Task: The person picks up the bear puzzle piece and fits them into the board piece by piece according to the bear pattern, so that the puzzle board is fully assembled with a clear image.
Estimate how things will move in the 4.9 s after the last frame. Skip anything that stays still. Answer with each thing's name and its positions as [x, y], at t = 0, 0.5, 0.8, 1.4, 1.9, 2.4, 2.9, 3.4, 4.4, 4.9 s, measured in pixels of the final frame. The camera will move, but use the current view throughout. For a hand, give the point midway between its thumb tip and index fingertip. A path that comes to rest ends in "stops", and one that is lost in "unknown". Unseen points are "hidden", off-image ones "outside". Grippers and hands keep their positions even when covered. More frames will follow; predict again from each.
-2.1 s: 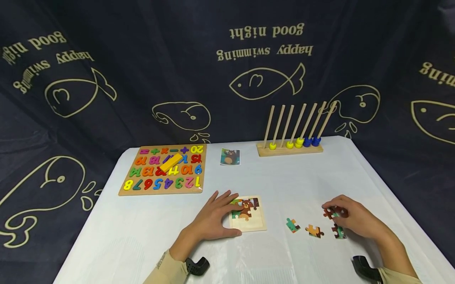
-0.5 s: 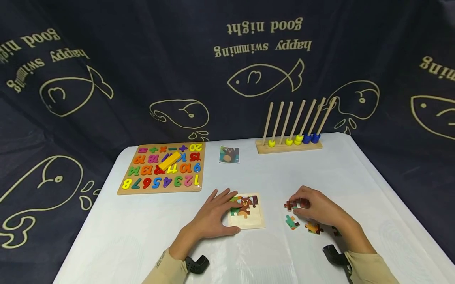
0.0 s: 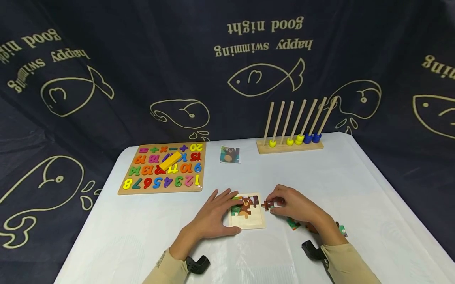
brown bear-arm puzzle piece: [269, 204] [256, 207] stops
teal green puzzle piece: [293, 223] [293, 223] [293, 223] [293, 223] [293, 223] [293, 223] [292, 221] [281, 216] [247, 215] [240, 217]
right hand: [269, 208] [257, 210] [260, 204] [260, 202] [260, 203] [282, 209] [290, 224] [279, 219] [248, 209] [243, 212]

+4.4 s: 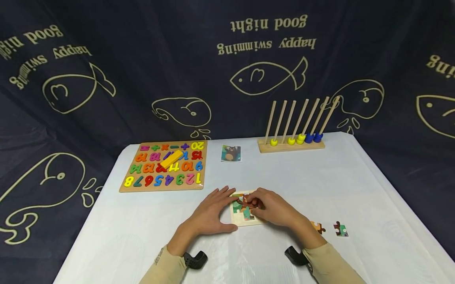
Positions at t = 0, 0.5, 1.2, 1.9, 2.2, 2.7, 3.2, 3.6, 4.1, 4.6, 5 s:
teal green puzzle piece: [248, 214] [242, 215] stops
orange bear-belly puzzle piece: [318, 228] [318, 228] [318, 228] [318, 228] [318, 228] [318, 228] [316, 227] [313, 226] [308, 224] [308, 224] [303, 223]
right hand: [250, 208] [245, 211] [243, 213] [244, 210] [255, 206] [295, 211] [314, 231] [311, 231] [308, 228] [308, 227] [304, 227]

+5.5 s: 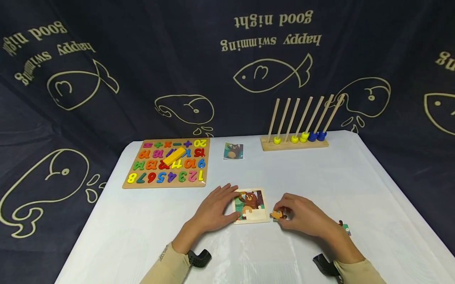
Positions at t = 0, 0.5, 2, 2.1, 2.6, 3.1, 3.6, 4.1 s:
orange bear-belly puzzle piece: [279, 215] [252, 211] [249, 213] stops
right hand: [278, 218] [253, 214] [251, 208] [251, 208] [251, 205] [275, 196] [319, 209] [342, 229]

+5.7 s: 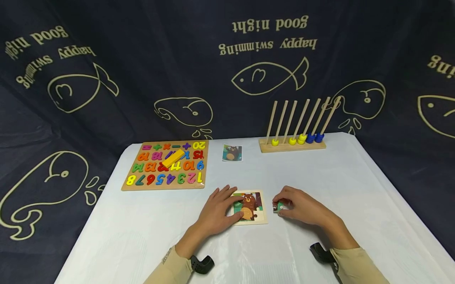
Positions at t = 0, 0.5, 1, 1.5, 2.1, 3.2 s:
maroon and green puzzle piece: [279, 207] [263, 210] [260, 212] stops
right hand: [276, 209] [262, 213] [261, 209] [260, 208] [257, 206] [257, 199]

